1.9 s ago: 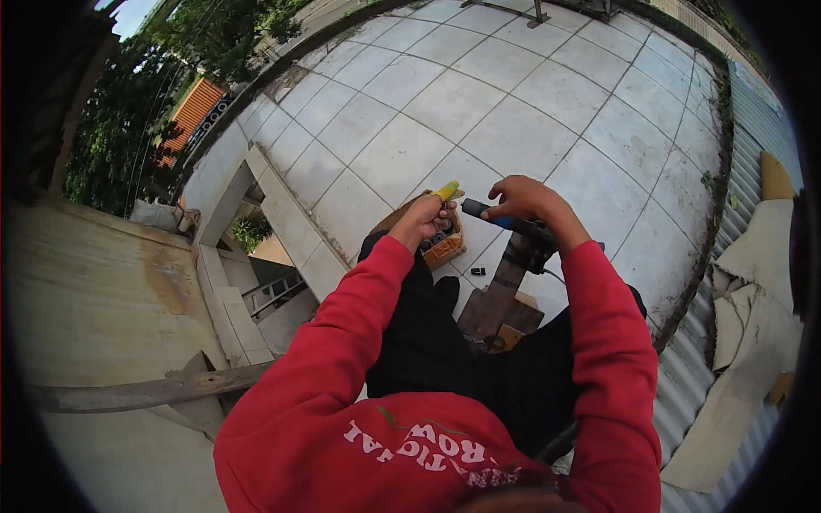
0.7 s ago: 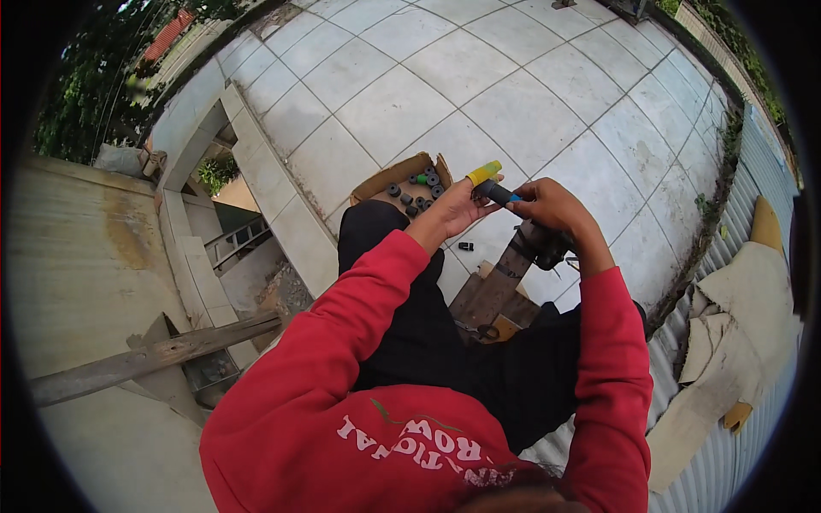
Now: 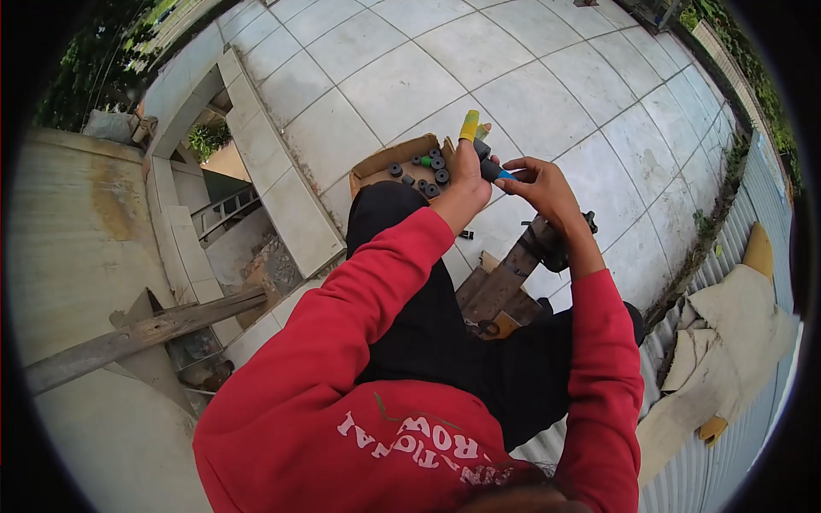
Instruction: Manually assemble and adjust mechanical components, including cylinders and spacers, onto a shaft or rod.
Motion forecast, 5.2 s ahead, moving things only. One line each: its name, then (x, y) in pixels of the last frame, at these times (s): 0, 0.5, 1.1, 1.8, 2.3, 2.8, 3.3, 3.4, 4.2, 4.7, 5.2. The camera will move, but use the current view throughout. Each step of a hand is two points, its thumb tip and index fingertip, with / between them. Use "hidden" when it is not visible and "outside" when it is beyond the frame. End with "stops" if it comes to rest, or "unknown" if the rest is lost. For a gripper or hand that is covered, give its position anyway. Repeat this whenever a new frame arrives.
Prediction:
blue thread spool: (505, 174) (531, 138) (651, 313) (552, 342) (572, 336) (572, 336) (572, 336) (572, 336) hidden hidden hidden
dark gray thread spool: (481, 149) (451, 116) (473, 139) (586, 337) (596, 336) (597, 352) (550, 343) hidden hidden hidden hidden
dark gray thread spool: (490, 171) (467, 138) (483, 167) (575, 365) (583, 359) (552, 359) (493, 326) (495, 314) (487, 277) (477, 269) (496, 290)
black-handled scissors: (485, 327) (485, 327) (485, 327) hidden hidden hidden hidden hidden hidden (506, 301) (509, 302)
small metal nut: hidden hidden hidden hidden hidden (568, 333) (540, 305) (534, 298) (482, 248) hidden hidden
left hand: (469, 131)/(480, 124) (433, 87)/(458, 92) (472, 104)/(497, 109) (602, 304)/(604, 336) (617, 310)/(612, 325) (584, 303)/(588, 319) (518, 273)/(530, 285) (518, 260)/(533, 273) (480, 215)/(505, 220) (449, 216)/(492, 215) (484, 230)/(512, 237)
right hand: (502, 184)/(509, 171) (544, 135)/(530, 134) (666, 316)/(655, 299) (548, 335)/(557, 339) (592, 366)/(619, 355) (606, 365)/(597, 345) (551, 337)/(547, 343) (551, 339)/(551, 349) (487, 334)/(488, 323) (508, 320)/(518, 297) (503, 309)/(518, 286)

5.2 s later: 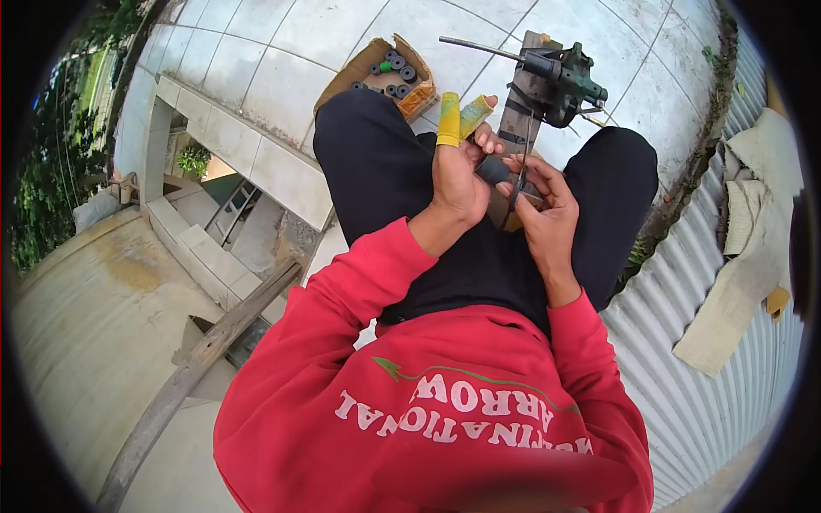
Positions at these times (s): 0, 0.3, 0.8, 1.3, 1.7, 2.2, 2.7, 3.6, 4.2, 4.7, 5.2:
dark gray thread spool: (494, 171) (505, 172) (537, 148) (490, 104) (495, 105) (503, 110) (504, 112) (490, 92) (560, 203) (583, 315) (559, 219)
black-handled scissors: (520, 180) (520, 177) (556, 140) (518, 165) (523, 155) (528, 149) (527, 152) (510, 200) stops
left hand: (449, 106)/(490, 102) (459, 106)/(499, 103) (508, 139)/(529, 149) (464, 107)/(487, 104) (468, 110)/(492, 106) (481, 116)/(499, 109) (482, 119)/(500, 114) (467, 119)/(478, 88) (505, 197)/(564, 181) (504, 309)/(570, 269) (543, 255)/(551, 189)
right hand: (513, 191)/(522, 157) (515, 200)/(523, 160) (556, 170)/(553, 125) (521, 198)/(531, 168) (525, 185)/(536, 157) (526, 186)/(539, 155) (525, 186)/(536, 153) (512, 218)/(527, 201) (511, 230)/(506, 217) (504, 243)/(497, 237) (587, 238)/(576, 194)

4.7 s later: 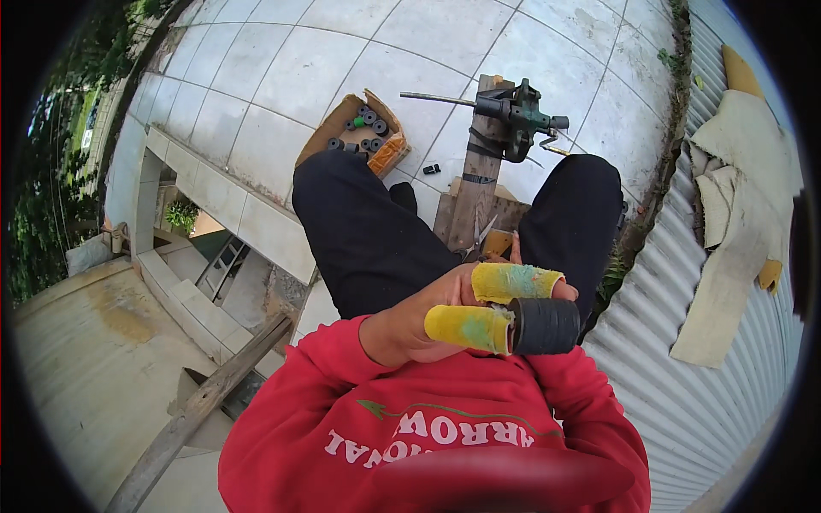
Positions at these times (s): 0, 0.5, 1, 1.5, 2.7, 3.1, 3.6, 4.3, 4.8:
dark gray thread spool: (544, 326) (519, 246) (598, 341) (666, 230) (574, 236) hidden hidden hidden hidden
small metal nut: hidden hidden hidden hidden hidden (398, 200) (460, 260) (470, 237) (464, 235)
left hand: (465, 330)/(528, 288) (508, 281)/(508, 220) (376, 183)/(387, 151) (332, 177)/(350, 146) (294, 185)/(313, 158) (377, 167)/(417, 165) (448, 234)/(472, 225) (266, 183)/(273, 163) (359, 195)/(360, 184)
right hand: (478, 278)/(472, 274) (546, 258)/(533, 220) (643, 345)/(567, 271) (676, 248)/(659, 220) (576, 251)/(570, 252) (617, 218)/(617, 211) (469, 266)/(467, 248) (475, 244)/(477, 234) (484, 242)/(479, 224)

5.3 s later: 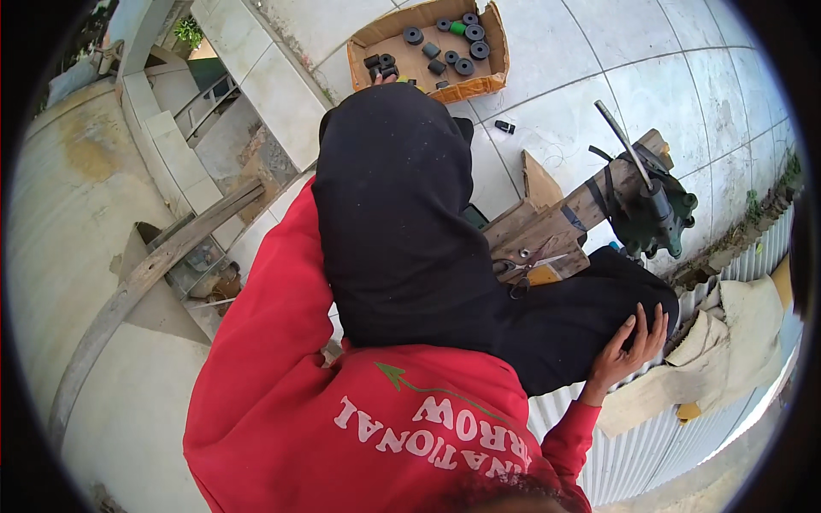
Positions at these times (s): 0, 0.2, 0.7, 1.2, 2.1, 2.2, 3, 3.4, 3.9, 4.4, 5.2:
left hand: (428, 97)/(421, 81) (431, 98)/(424, 82) (416, 101)/(407, 85) (411, 95)/(401, 79) (409, 42)/(406, 25) (413, 39)/(410, 23) (419, 43)/(407, 27) (445, 48)/(436, 32) (423, 46)/(410, 28) (395, 99)/(390, 90) (434, 100)/(427, 88)
right hand: (636, 318)/(644, 304) (646, 322)/(652, 307) (649, 312)/(653, 299) (648, 311)/(652, 298) (649, 345)/(653, 331) (649, 347)/(653, 333) (648, 361)/(652, 345) (649, 361)/(654, 346) (648, 354)/(650, 347) (642, 362)/(642, 356) (642, 359)/(642, 354)

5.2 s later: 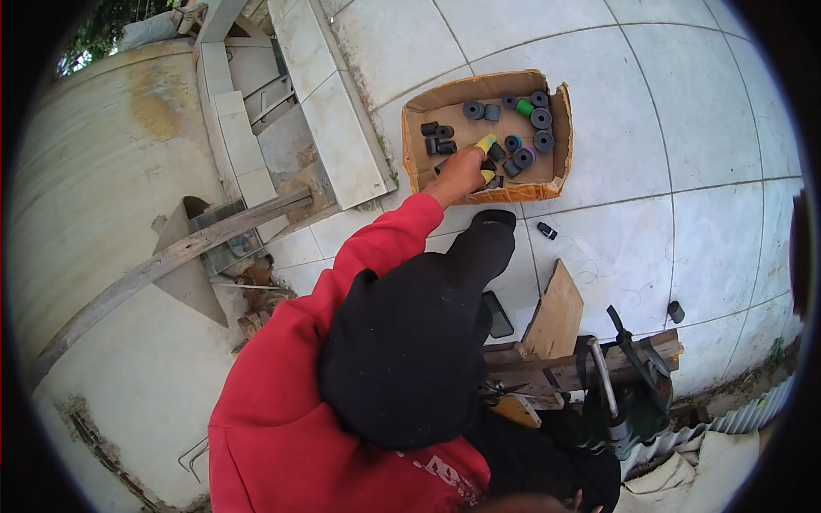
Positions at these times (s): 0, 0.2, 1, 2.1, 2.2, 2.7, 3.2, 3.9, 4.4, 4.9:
black plastic bobbins: (437, 136) (437, 136) hidden (423, 133) (426, 130) hidden hidden (424, 139) (328, 461) (472, 466)
left hand: (485, 176)/(482, 161) (478, 166)/(474, 154) (460, 146)/(451, 136) (460, 142)/(458, 123) (462, 141)/(464, 122) (452, 135)/(450, 120) (448, 135)/(443, 120) (434, 114)/(436, 103) (344, 286)/(457, 223) (503, 420)/(548, 410)

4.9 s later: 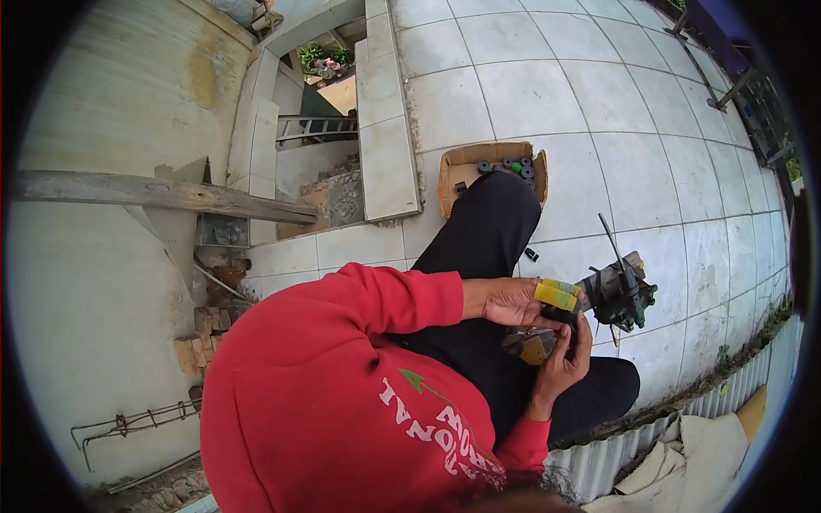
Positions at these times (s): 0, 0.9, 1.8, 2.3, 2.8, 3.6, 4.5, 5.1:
black plastic bobbins: (559, 312) (545, 277) (579, 199) (590, 214) stops
left hand: (561, 289)/(580, 293) (557, 270)/(567, 261) (570, 196)/(585, 190) (582, 202)/(589, 205) stops
right hand: (568, 328)/(581, 314) (562, 322)/(574, 315) (541, 309)/(551, 301) stops

